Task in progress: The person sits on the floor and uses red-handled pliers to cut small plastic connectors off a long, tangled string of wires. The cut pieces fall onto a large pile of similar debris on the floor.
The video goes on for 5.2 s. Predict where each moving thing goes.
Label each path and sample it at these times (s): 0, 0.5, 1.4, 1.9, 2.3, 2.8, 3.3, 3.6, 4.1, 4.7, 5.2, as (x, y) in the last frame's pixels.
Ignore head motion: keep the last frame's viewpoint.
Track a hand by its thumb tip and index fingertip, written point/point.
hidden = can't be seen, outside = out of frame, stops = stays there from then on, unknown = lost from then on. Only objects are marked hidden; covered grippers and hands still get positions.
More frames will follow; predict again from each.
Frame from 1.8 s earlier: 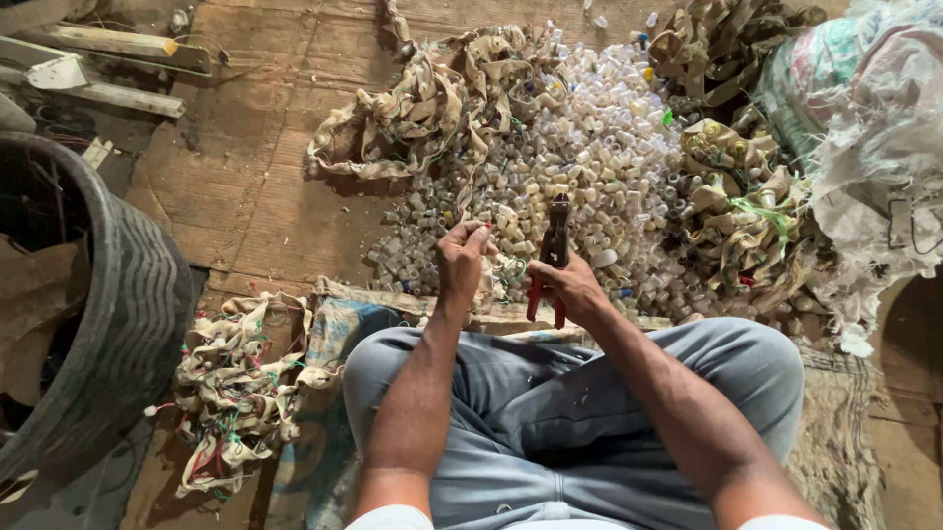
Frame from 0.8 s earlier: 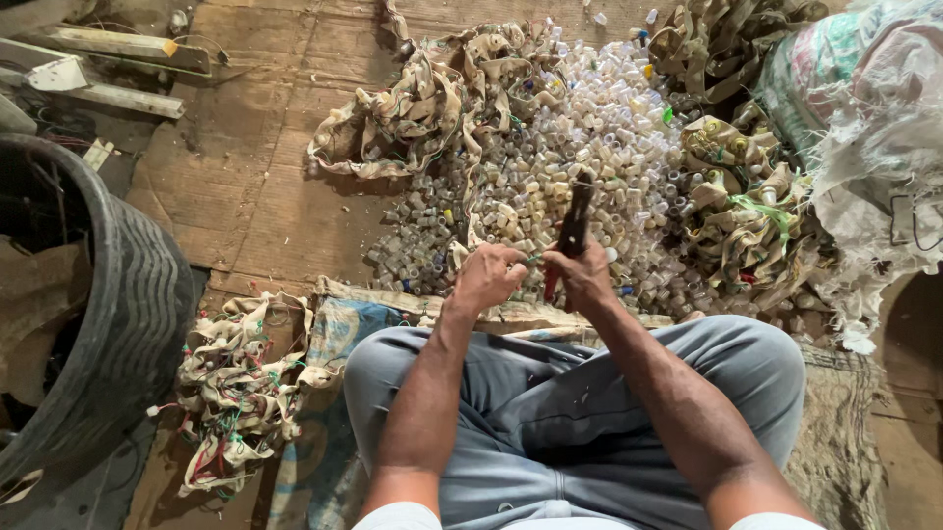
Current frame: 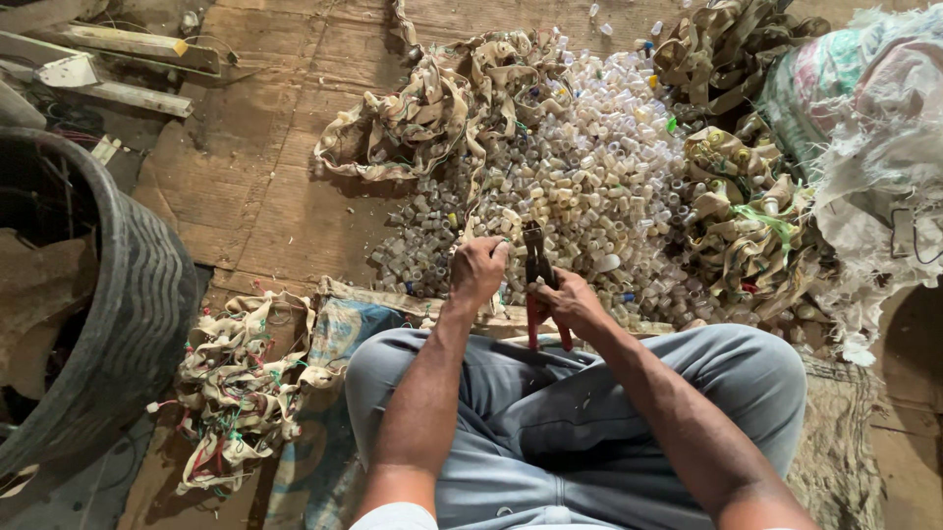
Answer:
red-handled pliers: (541, 280) (538, 281) (529, 272) (532, 276) (531, 271) (542, 269) (550, 254) (560, 252) (559, 251) (559, 252) (570, 245)
long tangled string of wires: (473, 199) (474, 197) (472, 195) (473, 194) (472, 193) (472, 191) (491, 196) (493, 199) (494, 199) (493, 199) (485, 202)
left hand: (503, 245)/(504, 244) (498, 235)/(495, 230) (494, 238)/(491, 236) (486, 244)/(487, 258) (495, 238)/(495, 238) (464, 214)/(478, 217) (483, 226)/(494, 227) (505, 244)/(513, 247) (514, 254)/(519, 259) (524, 267)/(521, 251) (523, 268)/(518, 261)
right hand: (533, 284)/(533, 290) (528, 298)/(528, 305) (547, 303)/(531, 280) (547, 304)/(535, 278) (535, 292)/(542, 301) (533, 282)/(548, 298) (538, 266)/(538, 263) (541, 264)/(546, 259) (538, 268)/(546, 259) (542, 268)/(549, 262) (545, 259)/(555, 256)

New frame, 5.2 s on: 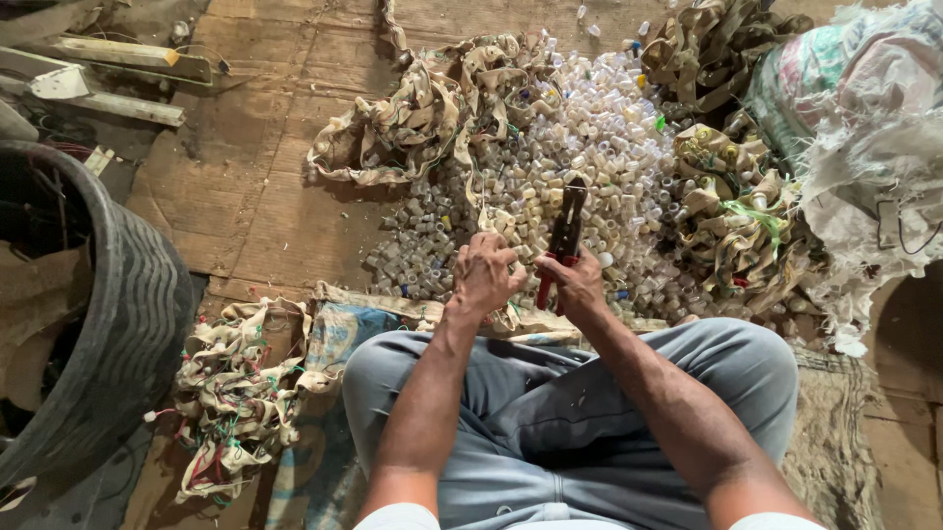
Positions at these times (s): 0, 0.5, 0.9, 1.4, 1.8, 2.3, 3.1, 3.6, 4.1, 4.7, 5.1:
red-handled pliers: (563, 243) (562, 251) (552, 255) (524, 274) (520, 274) (521, 273) (524, 276) (524, 280) (526, 272) (517, 281) (515, 276)
left hand: (516, 267)/(511, 260) (526, 273)/(524, 248) (501, 246)/(501, 243) (483, 230)/(482, 231) (489, 236)/(487, 234) (489, 241)/(488, 244) (491, 245)/(495, 234) (484, 252)/(500, 241) (488, 244)/(492, 241) (485, 234)/(487, 235) (484, 233)/(484, 230)
right hand: (538, 257)/(548, 255) (540, 254)/(545, 258) (540, 259)/(539, 261) (525, 295)/(522, 283) (522, 298)/(518, 284) (524, 299)/(522, 288) (529, 300)/(528, 277) (531, 310)/(526, 279) (541, 297)/(530, 296) (523, 306)/(537, 296) (525, 308)/(523, 296)

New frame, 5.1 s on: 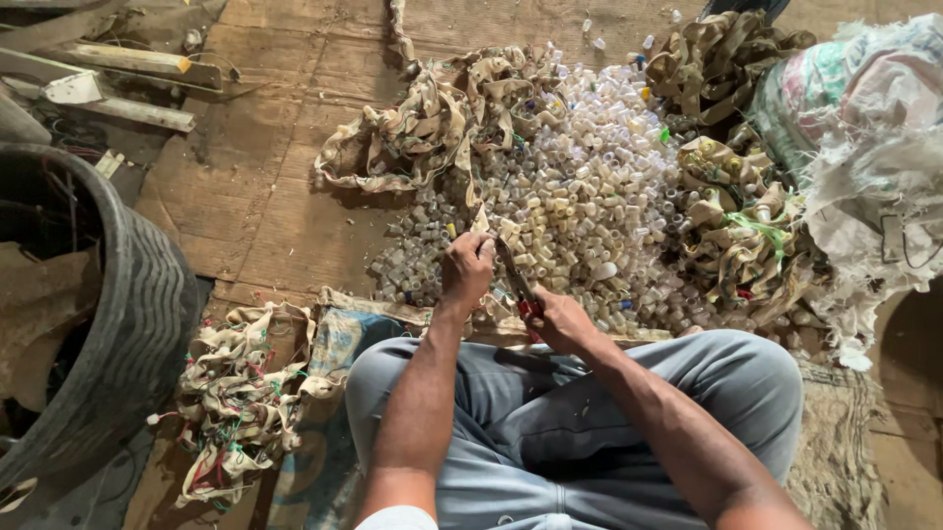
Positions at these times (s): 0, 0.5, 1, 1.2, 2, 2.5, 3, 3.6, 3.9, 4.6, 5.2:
red-handled pliers: (519, 284) (519, 281) (521, 280) (521, 280) (537, 287) (550, 286) (548, 263) (531, 272) (525, 280) (545, 246) (556, 230)
long tangled string of wires: (474, 203) (473, 203) (474, 203) (473, 203) (450, 203) (442, 213) (454, 215) (473, 220) (488, 215) (499, 208) (495, 204)
left hand: (489, 241)/(489, 238) (486, 238)/(484, 235) (487, 240)/(489, 239) (492, 245)/(494, 241) (428, 232)/(434, 226) (480, 247)/(480, 241) (502, 260)/(502, 256) (472, 255)/(471, 261) (477, 258)/(485, 253) (515, 265)/(520, 264) (520, 262)/(521, 253)
right hand: (529, 315)/(527, 304) (528, 310)/(531, 314) (526, 309)/(531, 312) (528, 312)/(535, 313) (533, 315)/(542, 318) (543, 302)/(548, 313) (541, 281)/(539, 270) (512, 294)/(521, 284) (512, 292)/(515, 289) (522, 262)/(533, 249) (534, 249)/(544, 240)

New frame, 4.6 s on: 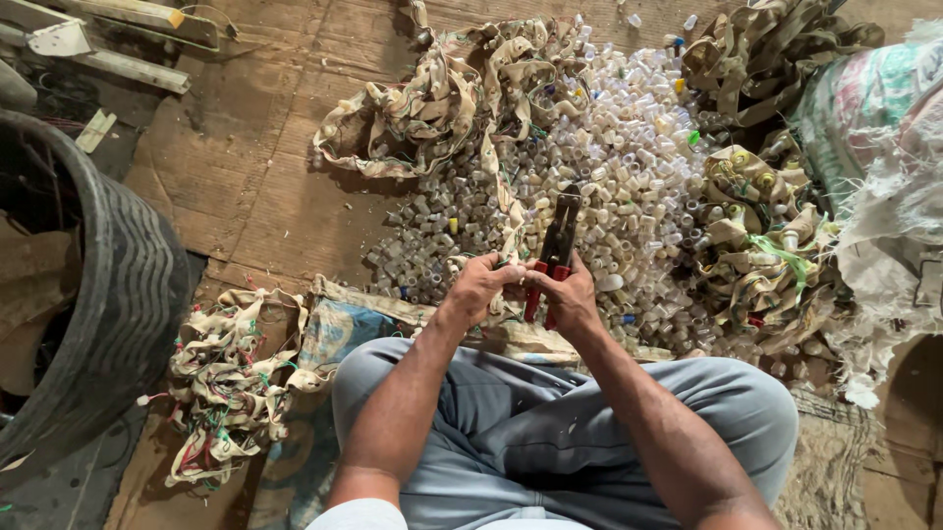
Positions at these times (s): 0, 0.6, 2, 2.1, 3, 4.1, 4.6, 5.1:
red-handled pliers: (556, 253) (569, 237) (528, 274) (527, 274) (533, 277) stops
long tangled string of wires: (508, 206) (505, 202) (471, 193) (471, 193) (475, 192) (495, 197) stops
left hand: (522, 269)/(527, 266) (527, 265)/(528, 255) (500, 239)/(497, 232) (502, 242)/(501, 232) (492, 247)/(497, 235) (497, 247)/(505, 249) (499, 257)/(499, 254) (503, 259)/(504, 246)
right hand: (529, 269)/(542, 254) (544, 256)/(554, 246) (548, 311)/(532, 287) (544, 309)/(531, 283) (538, 305)/(532, 302) (534, 310)/(537, 303) (543, 313)/(549, 305) (543, 308)/(548, 287)

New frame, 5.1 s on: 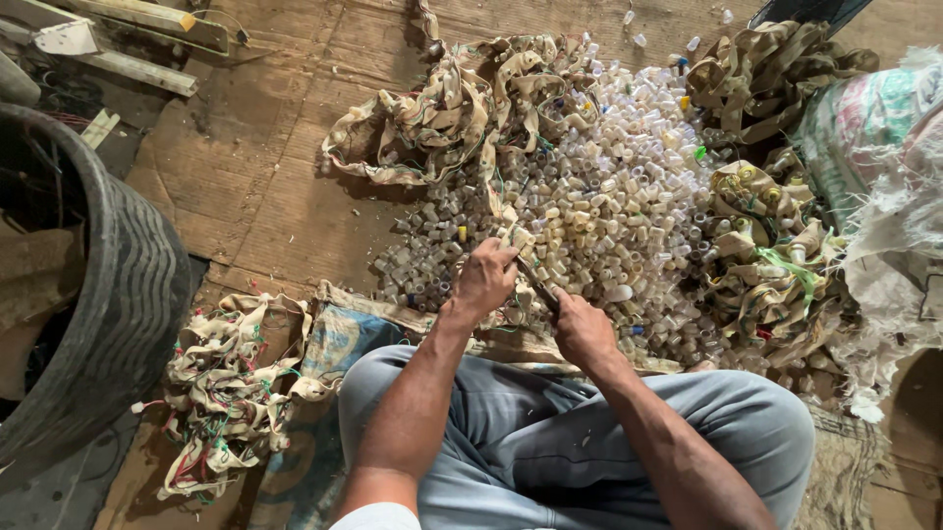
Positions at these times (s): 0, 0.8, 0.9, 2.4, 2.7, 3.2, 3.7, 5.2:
red-handled pliers: (541, 291) (534, 291) (534, 291) (573, 268) (587, 256) (579, 255) (584, 262) (566, 260)
long tangled string of wires: (498, 205) (501, 201) (501, 201) (524, 198) (535, 205) (526, 210) (514, 212) (496, 201)
left hand: (510, 265)/(512, 252) (505, 260)/(507, 259) (504, 261)/(507, 258) (518, 251)/(524, 246) (538, 279)/(550, 268) (540, 271)/(537, 255) (538, 275)/(538, 261) (516, 240)/(510, 238)
right hand: (550, 316)/(555, 295) (547, 322)/(548, 311) (548, 323)/(549, 311) (554, 271)/(548, 266) (560, 260)/(570, 238) (553, 263)/(563, 244) (564, 258)/(566, 253) (553, 299)/(546, 273)

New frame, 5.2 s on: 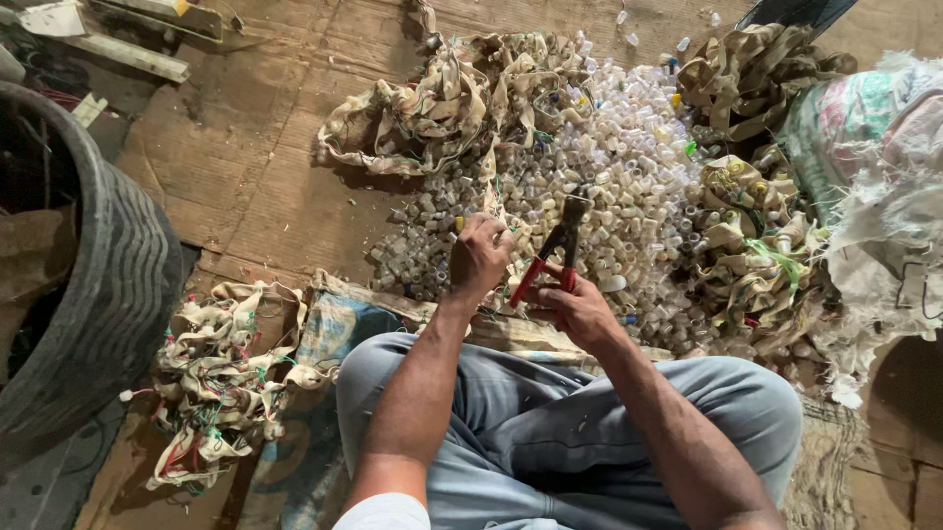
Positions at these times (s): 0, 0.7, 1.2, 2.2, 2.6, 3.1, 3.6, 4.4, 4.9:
red-handled pliers: (557, 253) (533, 269) (536, 267) (583, 239) (574, 239) (580, 234) (562, 257) (537, 273) (538, 274)
long tangled string of wires: (489, 194) (482, 184) (486, 185) (534, 205) (529, 200) (517, 194) (504, 192) stops
left hand: (509, 234)/(503, 231) (502, 228)/(497, 225) (492, 221)/(490, 219) (527, 264)/(533, 247) (544, 279)/(548, 255) (534, 261)/(541, 255) (514, 239)/(510, 235) (512, 235)/(508, 231) (508, 241)/(507, 242)
right hand: (545, 291)/(538, 267) (558, 324)/(539, 277) (533, 296)/(535, 309) (556, 257)/(567, 247) (549, 266)/(559, 255) (558, 259)/(567, 251) (558, 281)/(554, 271) (544, 312)/(540, 279) (550, 306)/(546, 275)

